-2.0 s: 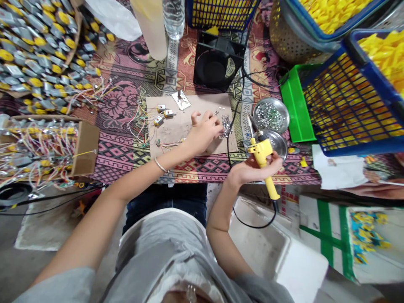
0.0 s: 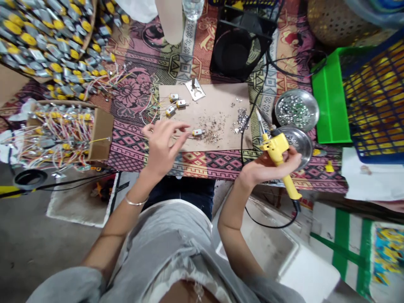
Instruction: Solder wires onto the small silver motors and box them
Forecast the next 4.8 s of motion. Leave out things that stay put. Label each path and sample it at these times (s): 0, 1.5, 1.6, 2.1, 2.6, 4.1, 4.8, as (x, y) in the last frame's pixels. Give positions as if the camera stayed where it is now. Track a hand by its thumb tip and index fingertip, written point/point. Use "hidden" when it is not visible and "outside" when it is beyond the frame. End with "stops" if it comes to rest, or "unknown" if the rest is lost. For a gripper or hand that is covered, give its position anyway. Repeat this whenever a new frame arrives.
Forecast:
yellow soldering gun: (276, 149) (248, 170) (248, 170) (245, 172) (245, 170) (239, 165) (235, 165)
small silver motor with yellow cap and wires: (197, 133) (197, 133) (197, 133) (197, 133) (201, 127) (202, 121) (201, 120)
left hand: (189, 131)/(189, 128) (176, 135)/(181, 143) (177, 136)/(181, 144) (177, 143)/(182, 146) (198, 141)/(203, 145) (201, 135)/(207, 139) (200, 134)/(208, 140)
right hand: (301, 158)/(289, 152) (269, 174)/(258, 175) (269, 175)/(258, 177) (266, 176)/(256, 178) (265, 174)/(255, 174) (257, 172)/(249, 167) (249, 171)/(246, 167)

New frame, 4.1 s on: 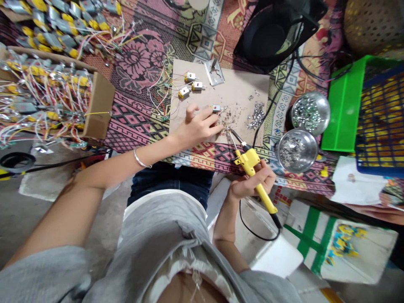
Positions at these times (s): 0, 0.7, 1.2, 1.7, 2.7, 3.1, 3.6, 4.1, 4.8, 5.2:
yellow soldering gun: (249, 162) (246, 160) (246, 161) (246, 162) (248, 165) (266, 166) (263, 166) (260, 163) stops
left hand: (212, 125)/(218, 130) (213, 124)/(218, 131) (213, 125)/(218, 132) (215, 126)/(219, 132) (215, 130)/(219, 137) (227, 126)/(230, 125) (226, 130)/(234, 122) (214, 131)/(220, 130) (225, 128)/(226, 127) (225, 126)/(226, 127)
right hand: (270, 171)/(259, 164) (262, 169)/(256, 164) (263, 169)/(256, 163) (263, 171)/(256, 165) (265, 176)/(258, 169) (287, 182)/(282, 167) (287, 178)/(275, 169) (281, 177)/(272, 163) (278, 173)/(269, 165) (280, 176)/(272, 165)

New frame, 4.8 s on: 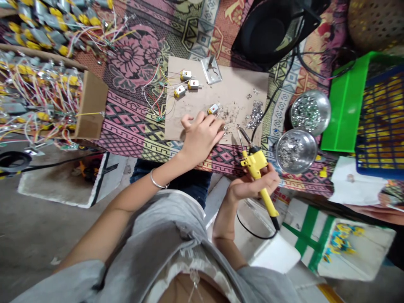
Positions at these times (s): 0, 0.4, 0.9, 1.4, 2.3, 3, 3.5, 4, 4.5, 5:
yellow soldering gun: (255, 164) (258, 165) (257, 165) (256, 164) (256, 164) (249, 164) (240, 166) stops
left hand: (222, 128)/(223, 127) (223, 126)/(224, 127) (221, 128)/(223, 118) (223, 128)/(224, 125) (218, 130)/(224, 116) (201, 123)/(208, 128) (208, 119)/(210, 124) (208, 120)/(214, 128) (207, 122)/(215, 129) (209, 130)/(214, 135)
right hand: (275, 175)/(267, 166) (278, 178)/(269, 166) (277, 177)/(270, 165) (277, 174)/(266, 166) (279, 174)/(267, 167) (270, 174)/(260, 167) (257, 177)/(249, 168) stops

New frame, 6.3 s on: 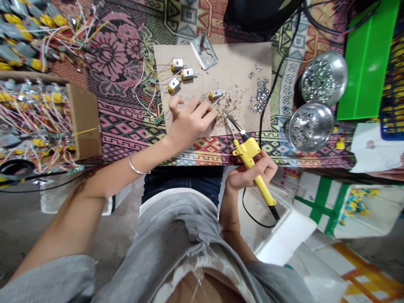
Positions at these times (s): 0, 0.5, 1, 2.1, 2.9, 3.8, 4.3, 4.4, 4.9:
yellow soldering gun: (248, 152) (245, 152) (243, 151) (258, 148) (259, 149) (260, 157) (261, 157) stops
left hand: (211, 120)/(216, 116) (211, 122)/(215, 116) (211, 121)/(216, 118) (211, 120)/(216, 119) (212, 124)/(221, 117) (218, 126)/(214, 128) (218, 125)/(217, 127) stops
right hand: (266, 163)/(258, 155) (262, 161)/(255, 155) (259, 160)/(252, 158) (276, 161)/(269, 152) (275, 159)/(269, 148) (283, 167)/(270, 165) (287, 168)/(274, 165) (287, 166)/(274, 162) (290, 167)/(274, 156)

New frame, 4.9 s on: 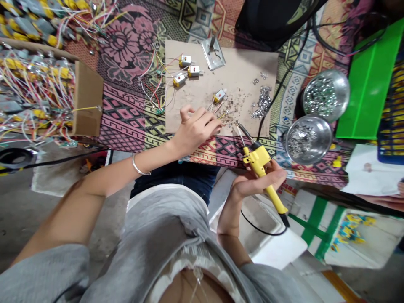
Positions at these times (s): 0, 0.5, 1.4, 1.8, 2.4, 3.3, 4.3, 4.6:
right hand: (283, 175)/(269, 163) (279, 173)/(266, 164) (277, 173)/(264, 165) (276, 172)/(264, 165) (276, 171)/(262, 165) (275, 174)/(263, 168) (278, 169)/(263, 159) (279, 174)/(260, 166)

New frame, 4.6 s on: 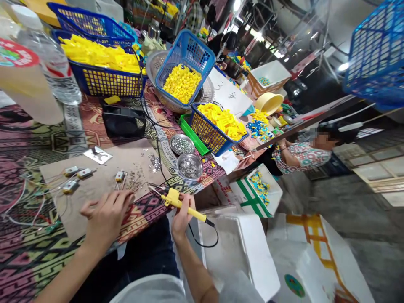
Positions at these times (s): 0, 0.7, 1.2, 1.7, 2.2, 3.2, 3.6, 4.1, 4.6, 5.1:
yellow soldering gun: (174, 199) (173, 200) (173, 201) (172, 201) (171, 201) (164, 206) (169, 205) (166, 206) (173, 189) (172, 189)
left hand: (128, 198)/(133, 193) (132, 192)/(132, 194) stops
right hand: (188, 194)/(181, 196) (186, 195)/(181, 196) (185, 196)/(181, 198) (184, 196)/(181, 198) (183, 197)/(180, 199) (172, 209)/(176, 210) (179, 204)/(179, 207) (174, 203)/(179, 208) (185, 188)/(181, 186) (182, 188)/(181, 192)

